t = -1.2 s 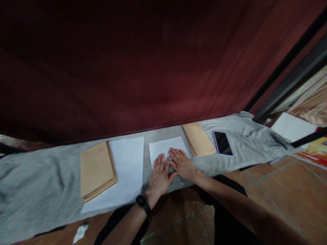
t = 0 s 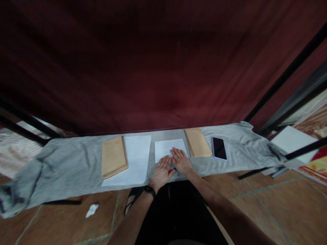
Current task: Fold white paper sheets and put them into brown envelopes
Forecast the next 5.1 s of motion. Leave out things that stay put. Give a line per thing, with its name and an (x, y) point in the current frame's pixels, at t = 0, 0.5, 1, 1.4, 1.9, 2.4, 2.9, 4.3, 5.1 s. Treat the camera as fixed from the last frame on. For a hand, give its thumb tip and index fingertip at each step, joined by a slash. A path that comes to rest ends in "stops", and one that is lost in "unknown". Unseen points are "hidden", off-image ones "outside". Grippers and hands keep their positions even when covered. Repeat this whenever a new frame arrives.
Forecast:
left hand: (174, 170)/(172, 159) (174, 171)/(173, 160) (171, 173)/(166, 160) (172, 168)/(168, 158) (170, 169)/(169, 158) (172, 165)/(171, 155) (171, 165)/(169, 155) (160, 163)/(164, 160) (158, 172)/(162, 171)
right hand: (173, 158)/(171, 151) (175, 164)/(172, 157) (179, 166)/(181, 155) (176, 161)/(176, 154) (173, 164)/(170, 157) (175, 164)/(172, 156) (178, 165)/(181, 155) (173, 164)/(173, 156) (170, 168)/(167, 161)

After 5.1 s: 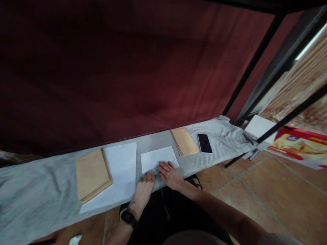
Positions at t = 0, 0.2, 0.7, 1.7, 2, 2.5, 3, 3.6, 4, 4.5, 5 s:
left hand: (148, 181)/(152, 179) (153, 177)/(155, 171) (161, 168)/(154, 160) (162, 160)/(160, 154) (158, 161)/(153, 154) (153, 163)/(148, 156) (153, 164)/(150, 155) (164, 157)/(161, 151) (154, 161)/(148, 155) (151, 165)/(145, 158) (151, 165)/(145, 158)
right hand: (160, 174)/(157, 167) (159, 174)/(156, 167) (164, 170)/(163, 161) (161, 165)/(158, 157) (163, 161)/(163, 154) (160, 159)/(160, 151) (160, 158)/(162, 151) (167, 158)/(168, 149) (165, 158)/(168, 149) (155, 161)/(157, 153) (161, 165)/(162, 156)

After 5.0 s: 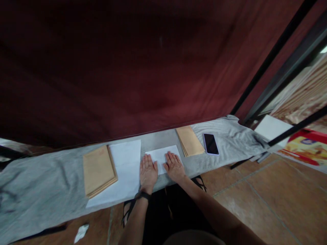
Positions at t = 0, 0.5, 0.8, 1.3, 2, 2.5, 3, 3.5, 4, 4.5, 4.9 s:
folded white paper sheet: (163, 161) (163, 160) (163, 160) (163, 160) (163, 161) (163, 160) (166, 159) (168, 156) (164, 163) stops
left hand: (155, 163)/(149, 156) (154, 163)/(149, 156) (169, 171)/(166, 160) (162, 179)/(156, 168) (159, 181)/(154, 170) (151, 172)/(147, 167) (158, 166)/(157, 160) (158, 170)/(153, 164) unknown
right hand: (165, 164)/(166, 155) (176, 168)/(177, 157) (176, 168)/(177, 158) (176, 167)/(177, 157) (168, 178)/(166, 167) (176, 175)/(176, 164) (169, 174)/(170, 159) (176, 160)/(167, 159) (170, 173)/(166, 168) (170, 178)/(164, 169) (175, 176)/(172, 165)

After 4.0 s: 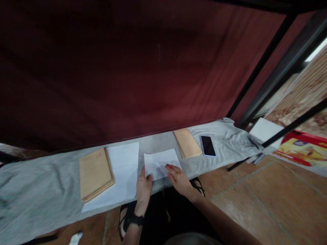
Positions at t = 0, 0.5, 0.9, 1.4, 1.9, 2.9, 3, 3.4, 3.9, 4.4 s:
right hand: (168, 175)/(164, 170) (168, 181)/(162, 171) (173, 178)/(170, 167) (176, 174)/(175, 164) (161, 176)/(160, 166) (167, 173)/(166, 163) (168, 172)/(166, 163) (155, 171)/(154, 164) (166, 166)/(165, 158) (171, 166)/(169, 157)

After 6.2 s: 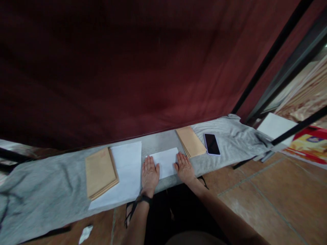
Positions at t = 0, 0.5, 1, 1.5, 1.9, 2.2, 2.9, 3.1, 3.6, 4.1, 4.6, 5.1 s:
folded white paper sheet: (163, 164) (164, 164) (165, 159) (164, 167) (167, 171) (166, 170) (165, 163) (165, 164) (166, 166) (167, 165) (167, 162) (166, 159)
left hand: (157, 166)/(151, 157) (158, 167)/(152, 159) (160, 168)/(157, 157) (151, 174)/(149, 164) (156, 176)/(161, 170) (160, 191)/(162, 177) (155, 172)/(156, 172) (155, 176)/(158, 175) (151, 186)/(163, 175) (152, 183)/(162, 171) (158, 173)/(158, 176) (156, 163)/(155, 164)
right hand: (175, 165)/(177, 155) (180, 164)/(181, 160) (181, 159)/(180, 158) (176, 173)/(172, 173) (183, 182)/(172, 176) (179, 179)/(171, 177) (178, 167)/(177, 169) (178, 169)/(175, 169) (182, 173)/(174, 173) (184, 173)/(175, 170) (180, 166)/(181, 171) (177, 157)/(178, 158)

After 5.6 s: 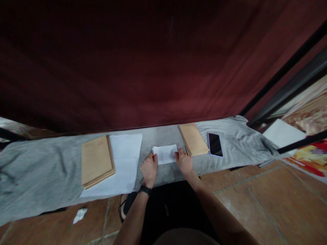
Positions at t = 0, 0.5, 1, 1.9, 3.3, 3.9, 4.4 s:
left hand: (155, 156)/(153, 158) (155, 156)/(153, 156) (160, 159)/(161, 152) (169, 166)/(169, 155) (161, 163)/(156, 153) (164, 159)/(160, 149) (162, 160)/(160, 150)
right hand: (177, 154)/(179, 152) (168, 160)/(167, 152) (168, 161)/(167, 153) (173, 165)/(175, 155) (169, 160)/(172, 150) (169, 160)/(172, 150) (165, 157)/(164, 150)

